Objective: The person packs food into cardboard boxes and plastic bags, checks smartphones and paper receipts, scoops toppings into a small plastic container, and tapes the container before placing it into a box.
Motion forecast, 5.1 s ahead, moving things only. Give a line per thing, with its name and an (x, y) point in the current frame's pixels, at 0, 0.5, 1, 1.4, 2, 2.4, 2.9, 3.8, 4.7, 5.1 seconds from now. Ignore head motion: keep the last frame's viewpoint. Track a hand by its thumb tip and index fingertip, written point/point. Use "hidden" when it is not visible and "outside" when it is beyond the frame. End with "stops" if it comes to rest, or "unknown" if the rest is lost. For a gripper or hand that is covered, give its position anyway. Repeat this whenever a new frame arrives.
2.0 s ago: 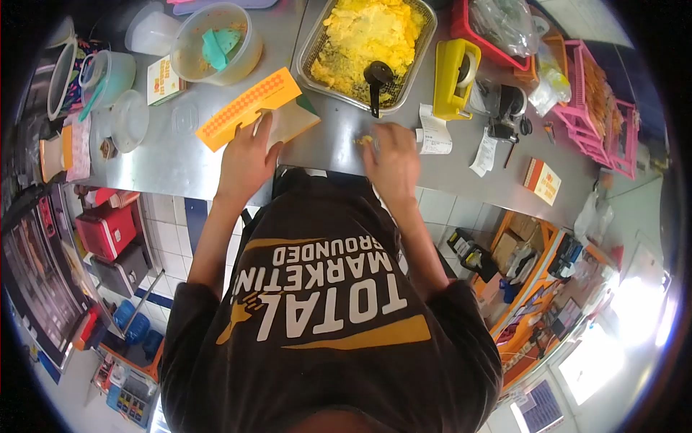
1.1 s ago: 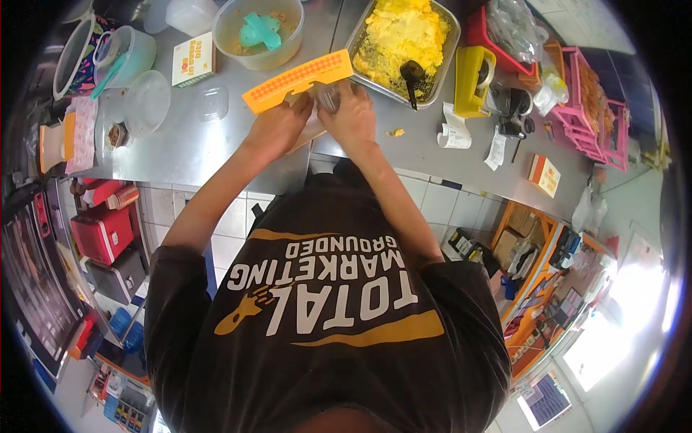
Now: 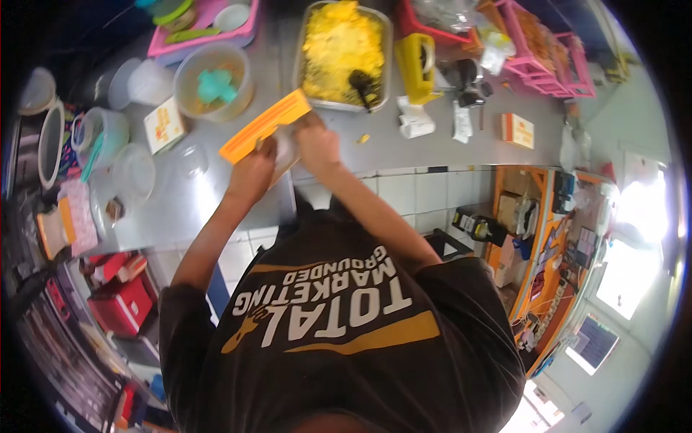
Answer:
large orange and white cardboard food box: (270, 139) (284, 136) (298, 144) (307, 144) (300, 137) (295, 136) (315, 136) (316, 137) (301, 151) (290, 155)
small dark sauce sachet: hidden hidden hidden hidden hidden hidden hidden (550, 74) (338, 154) hidden
left hand: (269, 166)/(271, 141) (307, 170)/(308, 165) (310, 172)/(307, 158) (349, 172)/(342, 151) (287, 144)/(285, 137) (287, 136)/(281, 141) (301, 153)/(291, 142) (320, 174)/(305, 167) (302, 192)/(299, 180) (298, 203)/(287, 189)
right hand: (303, 135)/(302, 131) outside outside (372, 138)/(364, 135) (372, 163)/(367, 155) (463, 159)/(462, 153) (562, 65)/(565, 60) (550, 74)/(556, 74) (350, 150)/(350, 146) (313, 174)/(313, 165)

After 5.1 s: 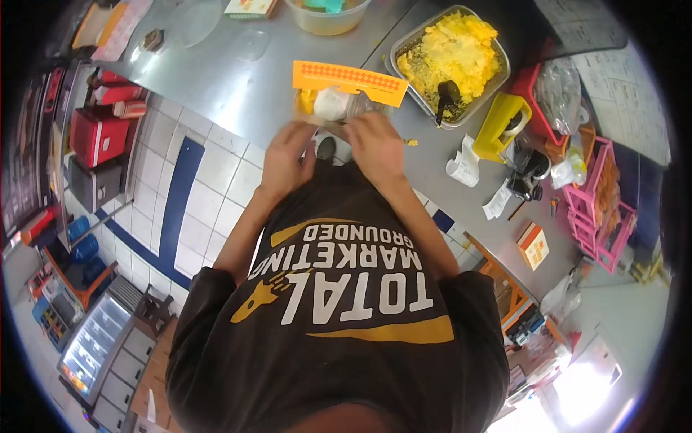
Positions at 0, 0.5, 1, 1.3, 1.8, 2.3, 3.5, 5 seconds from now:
large orange and white cardboard food box: (344, 95) (347, 86) (342, 105) (347, 114) (357, 125) (353, 124) (354, 127) (348, 119)
left hand: (313, 147)/(314, 125) (290, 70)/(299, 50) (278, 96)/(304, 83) (281, 115)/(324, 97) (322, 138)/(351, 106) (325, 136)/(353, 105) (334, 134)/(351, 104) (332, 124)/(351, 77)
right hand: (348, 131)/(356, 123) (403, 89)/(406, 77) (392, 127)/(398, 103) (374, 142)/(378, 133) (356, 143)/(364, 138) (328, 141)/(332, 136) (336, 141)/(336, 140) (340, 136)/(344, 134)

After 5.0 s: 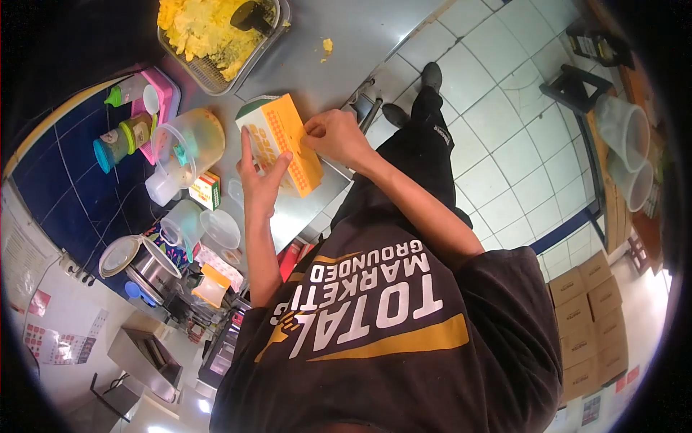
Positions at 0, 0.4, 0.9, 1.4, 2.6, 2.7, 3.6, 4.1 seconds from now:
large orange and white cardboard food box: (278, 143) (277, 142) (276, 140) (275, 140) (275, 137) (274, 137) (273, 153) (294, 143)
left hand: (289, 155)/(245, 130) (291, 156)/(243, 128) (299, 155)/(246, 128) (302, 153)/(246, 127) (299, 154)/(273, 127) (301, 152)/(274, 125) (270, 178)/(254, 182) (265, 181)/(260, 165)
right hand: (305, 144)/(310, 133) (304, 141)/(311, 131) (306, 145)/(311, 135) (309, 142)/(312, 133) (309, 141)/(310, 142) (309, 141)/(309, 143) (265, 123)/(272, 121) (307, 97)/(316, 96)

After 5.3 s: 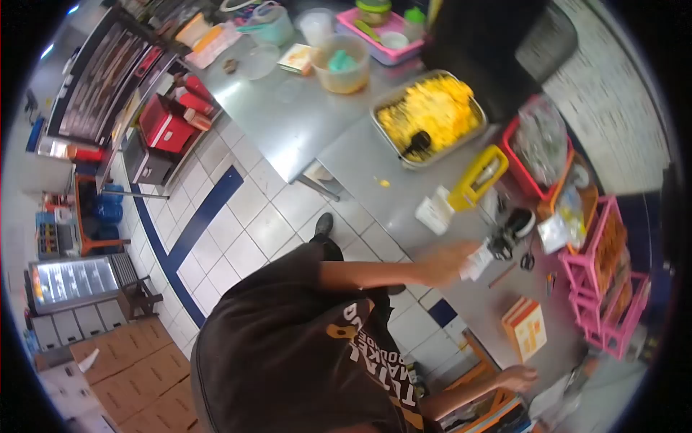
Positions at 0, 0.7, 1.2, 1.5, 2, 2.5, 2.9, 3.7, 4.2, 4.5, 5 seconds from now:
small orange and white cardboard box: (297, 60) (304, 55) (291, 82) (369, 195) (490, 319) (494, 317) (494, 317) (494, 317) (494, 317) hidden hidden
clear plastic bag: hidden hidden hidden hidden (559, 408) (557, 401) (562, 412) outside outside outside outside
left hand: (469, 262)/(477, 247) (305, 66)/(295, 45) (281, 76)/(290, 72) (365, 206)/(396, 179) (479, 327)/(514, 322) (510, 352)/(532, 334) (543, 386)/(557, 380) outside outside outside outside
right hand: (535, 368)/(541, 373) (391, 219)/(396, 214) (432, 268)/(437, 264) (446, 283)/(451, 280) (517, 411)/(516, 412) (551, 393)/(549, 397) (565, 411)/(563, 410) outside outside outside outside

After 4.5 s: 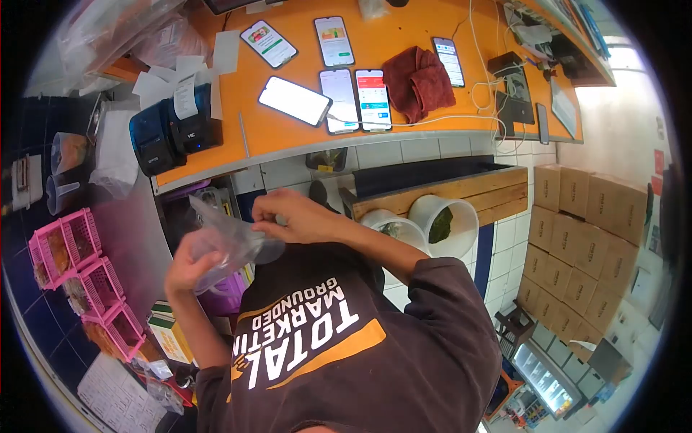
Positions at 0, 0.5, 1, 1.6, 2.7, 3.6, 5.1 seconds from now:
clear plastic bag: (231, 242) (257, 228) (296, 182) (279, 180) (311, 154) (295, 155) (304, 155)
smartphone with a white screen: (295, 101) (295, 101) (295, 101) (295, 101) (291, 113) stops
white charging cable: hidden hidden hidden hidden (470, 15) outside (459, 121)
left hand: (220, 253)/(220, 246) (254, 229)/(258, 223) (261, 207)/(264, 200) (284, 161)/(291, 154) (320, 114)/(313, 123) (300, 123)/(292, 128) (312, 124)/(307, 131)
right hand: (258, 236)/(265, 224) (333, 147)/(339, 129) (317, 184)/(325, 180) (327, 117)/(330, 110) (336, 140)/(364, 118) outside (436, 99)/(433, 93)

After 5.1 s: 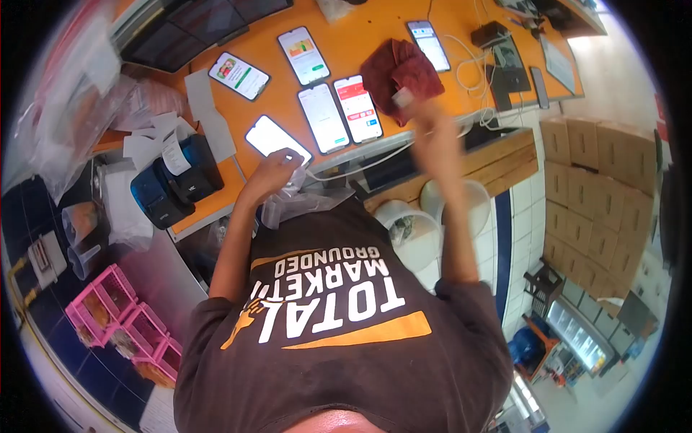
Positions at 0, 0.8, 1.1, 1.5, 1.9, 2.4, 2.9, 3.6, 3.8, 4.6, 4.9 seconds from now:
clear plastic bag: (297, 201) (285, 177) (279, 171) (279, 173) (290, 204) (307, 205) (317, 199) (244, 329) (231, 377) (294, 381) (315, 381)
white charging cable: (449, 117) (391, 174) (389, 172) (381, 176) (381, 176) (381, 176) (381, 176) (381, 176) (381, 176) hidden hidden
left hand: (300, 159)/(299, 162) (303, 108)/(301, 96) (302, 112)/(299, 90) (297, 120)/(285, 93) (278, 156)/(269, 142) (285, 161)/(283, 151) (302, 181)/(300, 153) (230, 341)/(226, 336) (228, 386)/(225, 384) (293, 388)/(294, 386) (311, 387)/(315, 384)
right hand: (418, 114)/(413, 107) (343, 163)/(347, 162) (342, 161)/(345, 162) (389, 107)/(393, 106) (436, 46)/(432, 38) (440, 48)/(439, 37) (355, 151)/(344, 98) (232, 340)/(192, 340) (249, 371)/(248, 364) (291, 377)/(291, 374) (308, 379)/(310, 375)

